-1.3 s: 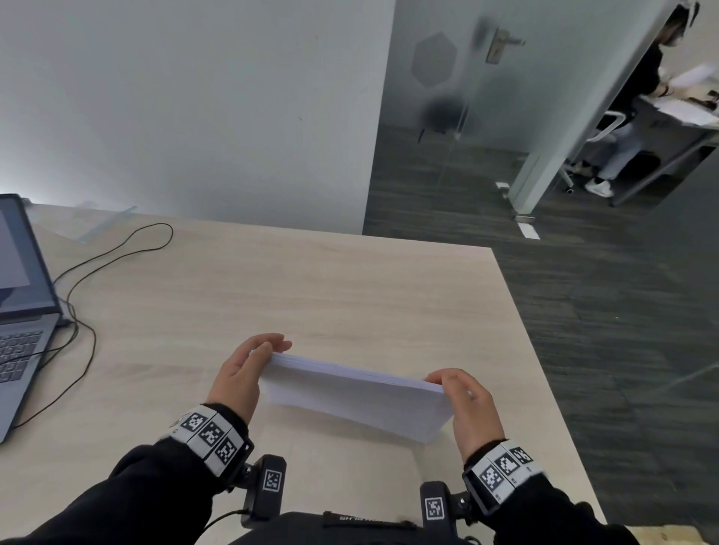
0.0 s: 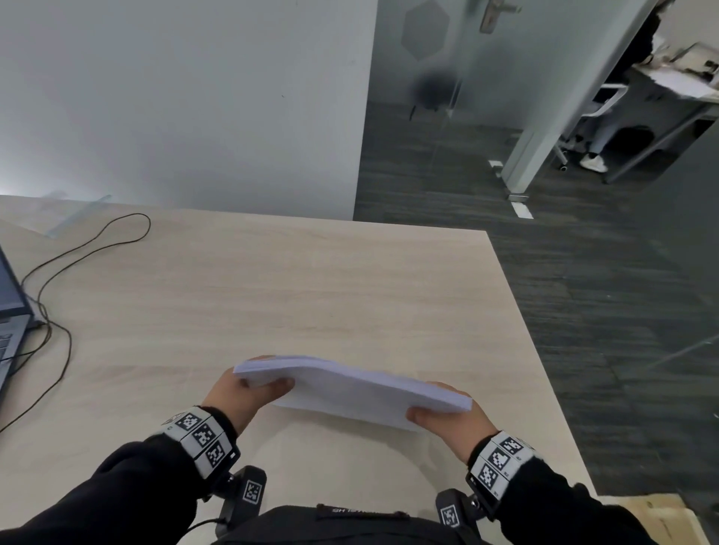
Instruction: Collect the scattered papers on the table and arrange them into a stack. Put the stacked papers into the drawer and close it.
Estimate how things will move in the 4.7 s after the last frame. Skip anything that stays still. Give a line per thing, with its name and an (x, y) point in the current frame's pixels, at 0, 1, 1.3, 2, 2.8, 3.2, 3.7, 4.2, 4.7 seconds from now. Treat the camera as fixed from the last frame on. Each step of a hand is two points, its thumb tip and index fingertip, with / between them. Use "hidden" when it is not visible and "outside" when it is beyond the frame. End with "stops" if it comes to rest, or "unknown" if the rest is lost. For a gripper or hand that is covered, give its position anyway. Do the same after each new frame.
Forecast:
stack of white paper: (352, 391) (352, 412) (353, 415) (354, 413) (283, 417) (280, 416) (280, 431) (253, 460) outside
left hand: (292, 387)/(286, 364) (282, 423)/(278, 398) (282, 428)/(278, 405) (279, 443)/(277, 433) (225, 442)/(220, 446) (213, 456)/(214, 448) (209, 479)/(211, 469) (179, 498)/(187, 469) outside
right hand: (409, 417)/(411, 397) (415, 440)/(420, 421) (412, 451)/(418, 438) (415, 450)/(417, 438) (360, 439)/(358, 410) (355, 436)/(359, 417) (357, 438)/(358, 433) (340, 452)/(333, 447) outside

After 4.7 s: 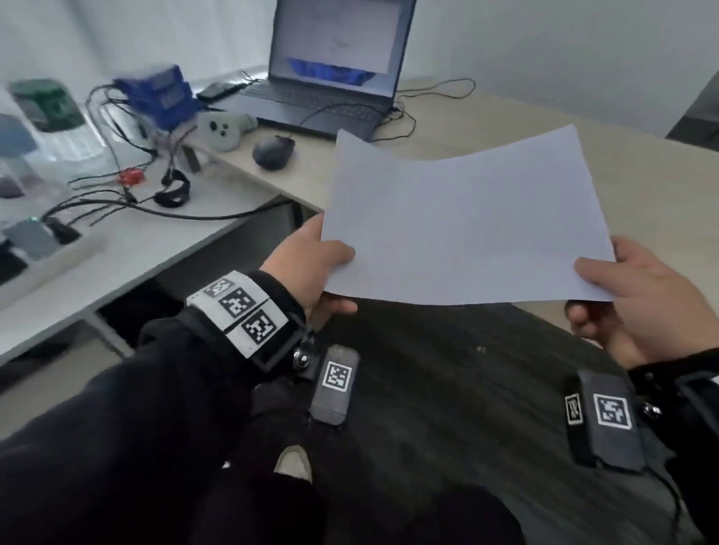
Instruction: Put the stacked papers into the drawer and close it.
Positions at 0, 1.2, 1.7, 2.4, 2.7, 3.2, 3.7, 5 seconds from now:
stack of white paper: (463, 227) outside outside (95, 522) (108, 498) (115, 493) (108, 504) hidden
white cabinet drawer: hidden (100, 541) (100, 541) (100, 541) (100, 541) (100, 541) (100, 541) (81, 496)
left hand: (352, 252)/(358, 225) outside outside outside (67, 544)/(65, 532) (83, 533)/(80, 530) (87, 514)/(93, 516) (46, 521)/(52, 509)
right hand: (577, 259)/(574, 244) outside (176, 507)/(169, 509) (162, 486)/(161, 490) (166, 470)/(155, 457) (164, 464)/(148, 456) (151, 463)/(148, 469) (91, 459)/(92, 466)

